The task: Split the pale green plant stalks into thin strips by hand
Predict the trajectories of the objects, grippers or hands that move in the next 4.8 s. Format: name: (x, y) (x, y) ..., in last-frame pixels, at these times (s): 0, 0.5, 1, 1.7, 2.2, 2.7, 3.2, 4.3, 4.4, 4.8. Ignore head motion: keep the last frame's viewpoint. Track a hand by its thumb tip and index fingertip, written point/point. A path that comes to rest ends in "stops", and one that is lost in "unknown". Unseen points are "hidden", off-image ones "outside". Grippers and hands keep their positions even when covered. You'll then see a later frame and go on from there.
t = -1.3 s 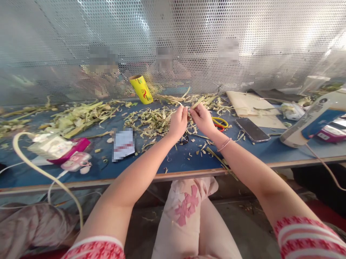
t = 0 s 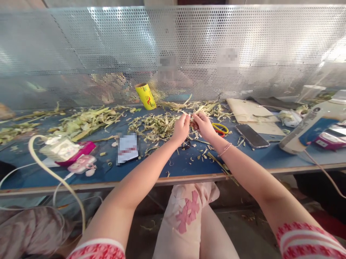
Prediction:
right hand: (192, 112)/(195, 120) (191, 114)/(195, 119) (191, 113)/(195, 117) (192, 122)/(192, 120) (191, 121)/(191, 120) (193, 115)/(195, 119) (191, 113)/(197, 119) (193, 111)/(198, 116) stops

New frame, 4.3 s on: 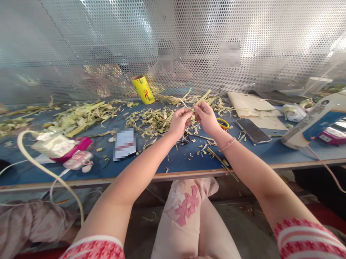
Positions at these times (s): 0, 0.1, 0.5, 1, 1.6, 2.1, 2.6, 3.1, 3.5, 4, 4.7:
pale green plant stalk strip: (195, 107) (195, 107) (196, 107) (195, 107) (200, 104) (196, 108) (195, 109) (192, 109) (194, 111) (185, 105) (191, 108)
left hand: (193, 112)/(190, 115) (194, 111)/(190, 115) (193, 112)/(192, 114) (193, 114)/(190, 114) (186, 113)/(190, 111) (192, 112)/(192, 109) (194, 112)/(192, 111) (191, 113)/(186, 106) (195, 114)/(195, 115) (187, 105)/(186, 113) (187, 112)/(190, 112)
right hand: (192, 104)/(197, 110) (193, 104)/(197, 110) (193, 103)/(197, 109) (193, 104)/(197, 110) (196, 102)/(202, 109) (194, 106)/(198, 110) (191, 109)/(195, 112) (192, 114)/(194, 108) (192, 115)/(194, 108) (192, 112)/(187, 110) (191, 110)/(191, 111)

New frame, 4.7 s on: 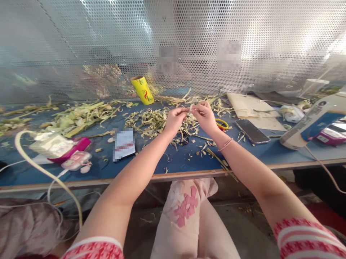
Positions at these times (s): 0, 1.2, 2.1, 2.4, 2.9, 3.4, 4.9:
pale green plant stalk strip: (190, 109) (185, 108) (181, 111) (182, 110) (187, 109) (190, 113) (197, 118)
left hand: (187, 113)/(190, 112) (185, 108)/(184, 115) (181, 107)/(176, 115) (181, 107)/(177, 114) (186, 111)/(184, 114) (192, 113)/(188, 117) (197, 117)/(195, 124)
right hand: (191, 110)/(191, 112) (193, 111)/(193, 111) (189, 116)/(192, 110) (187, 118)/(189, 116) (191, 112)/(190, 114) (189, 112)/(192, 114) (198, 107)/(195, 107)

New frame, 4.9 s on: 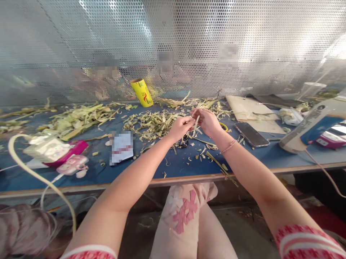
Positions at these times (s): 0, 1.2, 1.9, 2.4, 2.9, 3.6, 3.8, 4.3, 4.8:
left hand: (196, 120)/(194, 127) (191, 114)/(188, 117) (196, 120)/(193, 121) (192, 116)/(192, 119) (193, 115)/(192, 119) (192, 122)/(192, 117) stops
right hand: (197, 110)/(194, 110) (192, 111)/(194, 114) (192, 113)/(196, 115) (193, 116)/(196, 117) (192, 119)/(197, 120) (191, 119)/(197, 120) (191, 119)/(195, 120) (189, 118)/(195, 121) (187, 116)/(195, 119)

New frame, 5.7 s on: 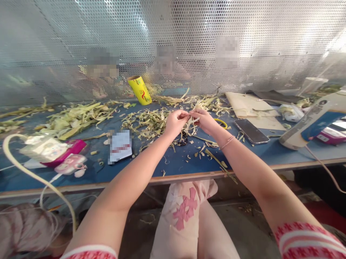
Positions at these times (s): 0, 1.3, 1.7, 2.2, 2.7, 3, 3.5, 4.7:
pale green plant stalk strip: (190, 118) (185, 114) (186, 114) (187, 114) (190, 113) (188, 111) (193, 111) (190, 117)
left hand: (190, 117)/(189, 116) (186, 112)/(183, 115) (186, 112)/(183, 114) (186, 109)/(183, 114) (187, 110)/(184, 113) (183, 107)/(180, 112) (188, 108)/(185, 111) (185, 106)/(182, 114)
right hand: (188, 112)/(192, 116) (185, 112)/(189, 116) (187, 112)/(189, 115) (190, 111)/(189, 113) (192, 106)/(194, 110) (191, 106)/(194, 109) (197, 103)/(200, 107) (191, 104)/(190, 117)

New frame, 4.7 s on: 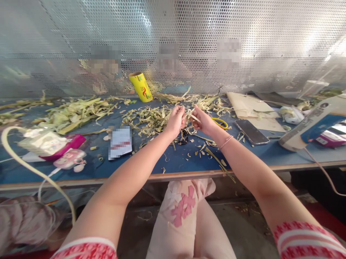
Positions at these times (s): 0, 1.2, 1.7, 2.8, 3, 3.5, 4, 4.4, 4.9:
left hand: (186, 104)/(183, 112) (191, 109)/(190, 115) (189, 110)/(188, 115) (190, 108)/(188, 114) stops
right hand: (193, 102)/(191, 115) (191, 111)/(191, 115) (190, 111)/(192, 115) (193, 106)/(194, 112) (190, 109)/(193, 114) stops

